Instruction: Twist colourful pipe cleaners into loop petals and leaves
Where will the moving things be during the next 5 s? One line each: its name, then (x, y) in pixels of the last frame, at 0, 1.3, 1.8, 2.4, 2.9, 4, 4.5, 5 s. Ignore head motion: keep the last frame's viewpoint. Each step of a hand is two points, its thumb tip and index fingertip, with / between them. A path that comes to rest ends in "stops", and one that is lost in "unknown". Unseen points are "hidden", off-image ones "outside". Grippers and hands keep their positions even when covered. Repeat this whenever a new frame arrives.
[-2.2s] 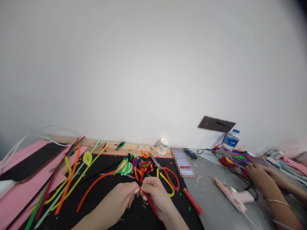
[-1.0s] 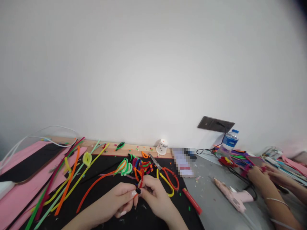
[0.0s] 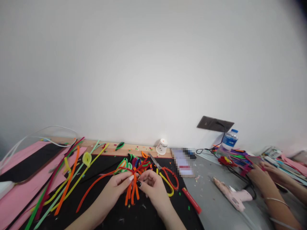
orange and red pipe cleaner bundle: (134, 183) (131, 185) (135, 184) (138, 184) (135, 191) (135, 185) (135, 185) (134, 180)
left hand: (135, 177)/(138, 181) (135, 178)/(135, 176) (134, 181)/(138, 172) (131, 186)/(140, 174) (136, 185)/(135, 188) (137, 182)/(133, 187) (138, 182)/(135, 186) (135, 177)/(133, 180)
right hand: (138, 182)/(142, 180) (138, 190)/(137, 189) (142, 178)/(142, 182) (144, 177)/(146, 179) (140, 180)/(142, 182) (145, 174)/(146, 182) (146, 173)/(148, 181) (148, 171)/(150, 179)

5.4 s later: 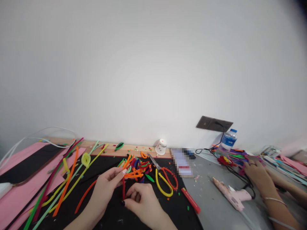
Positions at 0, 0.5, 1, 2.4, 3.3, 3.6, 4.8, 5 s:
orange and red pipe cleaner bundle: (128, 173) (131, 172) (133, 173) (136, 178) (138, 181) (138, 181) (136, 179) (136, 178)
left hand: (127, 172)/(126, 174) (128, 171)/(128, 172) (131, 174)/(129, 177) (133, 178)/(133, 179) (134, 181)/(136, 180) (134, 180)/(135, 177) (133, 179)/(134, 176) (132, 178)/(133, 175)
right hand: (126, 201)/(127, 201) (138, 184)/(139, 187) (144, 179)/(143, 182) (147, 174)/(144, 178) (147, 174)/(149, 183) (147, 173)/(149, 182) (142, 179)/(144, 184) (144, 177)/(147, 182)

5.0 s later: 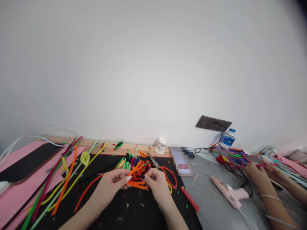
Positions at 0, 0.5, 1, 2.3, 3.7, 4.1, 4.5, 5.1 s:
orange and red pipe cleaner bundle: (135, 177) (136, 179) (136, 177) (137, 177) (140, 183) stops
left hand: (131, 177)/(132, 173) (131, 179)/(133, 176) (131, 176)/(133, 173) (134, 180)/(137, 176) (136, 186)/(137, 182) (136, 184)/(137, 179) (134, 186)/(137, 181) (133, 187)/(140, 182)
right hand: (144, 175)/(146, 181) (143, 176)/(144, 179) (142, 174)/(143, 178) (140, 176)/(142, 184) (147, 172)/(148, 175) (148, 173)/(149, 176) (147, 172)/(149, 179) (144, 176)/(146, 184)

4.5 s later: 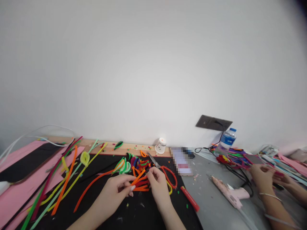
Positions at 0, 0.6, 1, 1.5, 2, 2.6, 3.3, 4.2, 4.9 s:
orange and red pipe cleaner bundle: (139, 183) (140, 184) (141, 184) (141, 185) (139, 183) (136, 174) (135, 182) (135, 188) (134, 187)
left hand: (134, 186)/(137, 181) (134, 187)/(141, 182) (135, 188)/(140, 182) (136, 188)/(140, 182) (135, 186)/(138, 181) (133, 177)/(133, 175) (137, 182)/(136, 190) (138, 187)/(136, 198) (137, 182)/(134, 194)
right hand: (148, 172)/(149, 179) (144, 176)/(146, 184) (146, 175)/(149, 182) (147, 174)/(150, 182) (148, 174)/(149, 179) (140, 177)/(139, 181) (138, 178)/(140, 183) stops

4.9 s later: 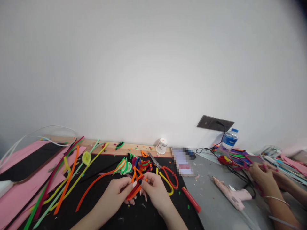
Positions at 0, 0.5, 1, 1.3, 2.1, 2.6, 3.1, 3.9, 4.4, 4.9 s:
left hand: (138, 182)/(136, 195) (140, 189)/(141, 198) (139, 193)/(133, 209) (138, 193)/(133, 209) (138, 189)/(135, 201) (138, 190)/(136, 200) (133, 189)/(136, 198) (140, 187)/(132, 201) (139, 186)/(132, 200) (135, 190)/(135, 200)
right hand: (139, 179)/(142, 185) (138, 186)/(141, 186) (137, 189)/(138, 190) (139, 187)/(139, 190) (140, 184)/(142, 193) (139, 184)/(142, 194) (139, 183)/(140, 194) (140, 182)/(144, 191) (140, 182)/(143, 191) (140, 185)/(143, 188)

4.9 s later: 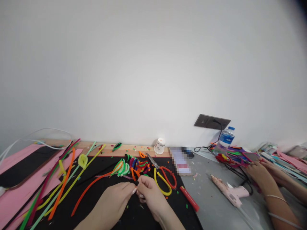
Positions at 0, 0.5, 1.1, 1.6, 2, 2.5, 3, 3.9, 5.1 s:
orange and red pipe cleaner bundle: (136, 188) (126, 203) (134, 186) (135, 188) (127, 197) hidden hidden (128, 190) (115, 167)
left hand: (132, 191)/(132, 201) (134, 194)/(128, 207) (135, 186)/(129, 201) (134, 189)/(131, 202) (135, 189)/(129, 202) (131, 189)/(135, 196) (136, 189)/(130, 205) (133, 183)/(135, 192) (120, 165)/(119, 170)
right hand: (137, 186)/(140, 189) (135, 190)/(136, 202) (138, 182)/(140, 191) (137, 183)/(141, 191) (136, 186)/(139, 196) (138, 185)/(139, 191) (137, 184)/(138, 195) (153, 174)/(149, 173) (162, 167)/(167, 171)

